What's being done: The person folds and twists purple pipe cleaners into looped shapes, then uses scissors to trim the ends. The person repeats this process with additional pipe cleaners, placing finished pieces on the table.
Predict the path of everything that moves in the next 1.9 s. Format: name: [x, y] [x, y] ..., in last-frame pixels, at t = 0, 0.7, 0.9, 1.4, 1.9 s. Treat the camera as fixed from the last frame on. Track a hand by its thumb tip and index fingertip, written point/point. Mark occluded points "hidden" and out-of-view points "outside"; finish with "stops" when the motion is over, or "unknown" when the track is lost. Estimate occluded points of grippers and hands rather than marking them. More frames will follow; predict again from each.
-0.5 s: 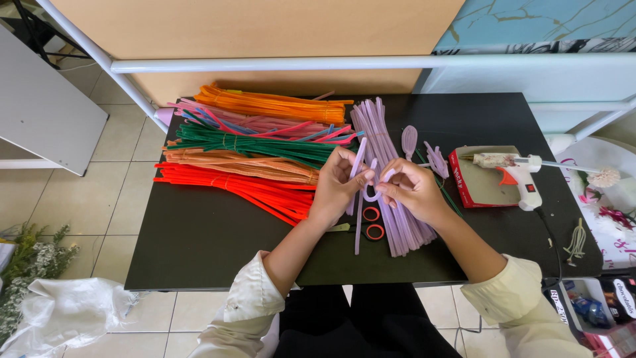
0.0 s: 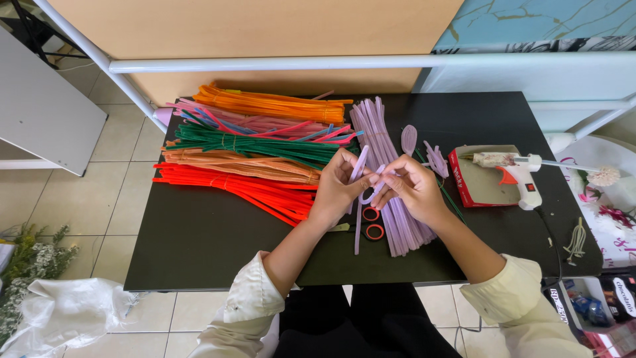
left hand: [378, 177]/[360, 169] [378, 181]/[360, 175] [377, 180]/[360, 175] [391, 194]/[384, 168] [380, 182]/[376, 171]
right hand: [386, 177]/[383, 177] [383, 179]/[384, 165] [382, 181]/[381, 169] [384, 181]/[388, 175] [387, 176]/[386, 164]

